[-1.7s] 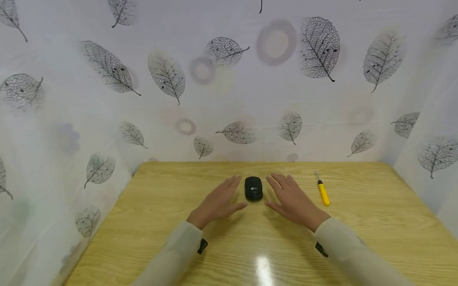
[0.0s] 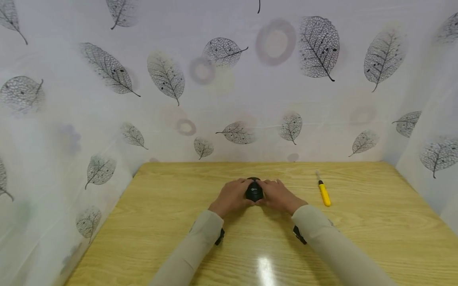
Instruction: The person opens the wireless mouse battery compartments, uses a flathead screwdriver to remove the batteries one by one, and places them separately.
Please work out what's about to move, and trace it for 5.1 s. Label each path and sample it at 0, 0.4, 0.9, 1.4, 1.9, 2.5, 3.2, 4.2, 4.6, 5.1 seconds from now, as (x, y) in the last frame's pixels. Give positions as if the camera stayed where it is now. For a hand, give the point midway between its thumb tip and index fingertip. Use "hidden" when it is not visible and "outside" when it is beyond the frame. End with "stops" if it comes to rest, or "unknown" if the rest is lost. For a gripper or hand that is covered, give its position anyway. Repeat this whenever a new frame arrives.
left hand: (254, 192) (254, 192) (254, 195) (255, 199) (259, 200) (255, 201) (255, 196) (255, 188) stops

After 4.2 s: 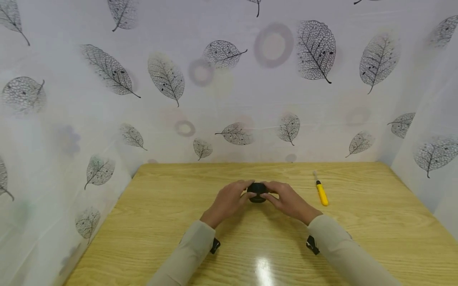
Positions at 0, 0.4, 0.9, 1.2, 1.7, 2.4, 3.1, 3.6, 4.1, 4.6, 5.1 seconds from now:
black wireless mouse: (257, 193) (256, 195) (256, 197) (255, 198) (254, 200) (254, 202) stops
left hand: (254, 188) (254, 187) (255, 186) (255, 187) (254, 185) (255, 186) (254, 187) (255, 194) (252, 197) stops

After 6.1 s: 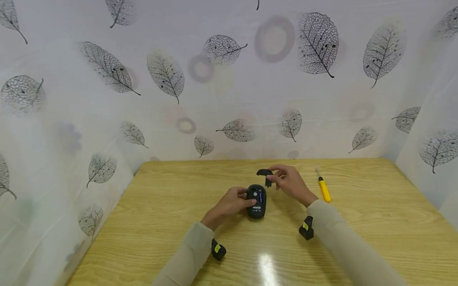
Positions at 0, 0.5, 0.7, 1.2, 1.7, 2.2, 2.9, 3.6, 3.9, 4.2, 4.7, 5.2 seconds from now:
black battery cover: (266, 174) (273, 179) stops
right hand: (267, 174) (274, 179) (274, 181) (276, 180) (275, 179) (275, 179) (285, 175) (304, 175) (314, 180) (323, 185) (324, 196) (328, 196)

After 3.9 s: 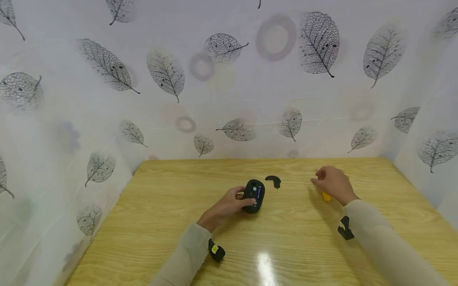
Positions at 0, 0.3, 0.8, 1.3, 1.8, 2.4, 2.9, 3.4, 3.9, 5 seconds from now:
yellow flathead screwdriver: (325, 194) (325, 194) (323, 187) (323, 186) (322, 185) (320, 181) (313, 178) (310, 175) (304, 174) (287, 176)
right hand: (313, 179) (322, 184) (324, 196) (327, 195) (327, 192) (325, 184) (318, 179) (314, 175) (308, 174) (290, 176)

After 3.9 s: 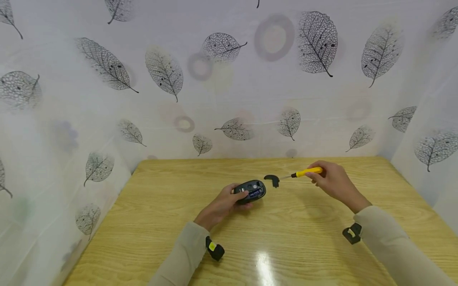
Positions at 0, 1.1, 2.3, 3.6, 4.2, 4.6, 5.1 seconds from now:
yellow flathead screwdriver: (302, 173) (286, 175) (285, 179) (287, 189) stops
right hand: (307, 173) (289, 175) (286, 180) (292, 191) stops

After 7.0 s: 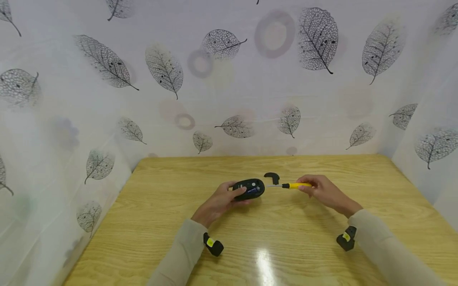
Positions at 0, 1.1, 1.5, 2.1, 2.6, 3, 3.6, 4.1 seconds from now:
yellow flathead screwdriver: (293, 186) (309, 182) (317, 179) (323, 180) (325, 184) stops
right hand: (297, 186) (316, 186) (323, 186) (328, 191) (328, 196) (329, 199) (329, 199) (329, 194)

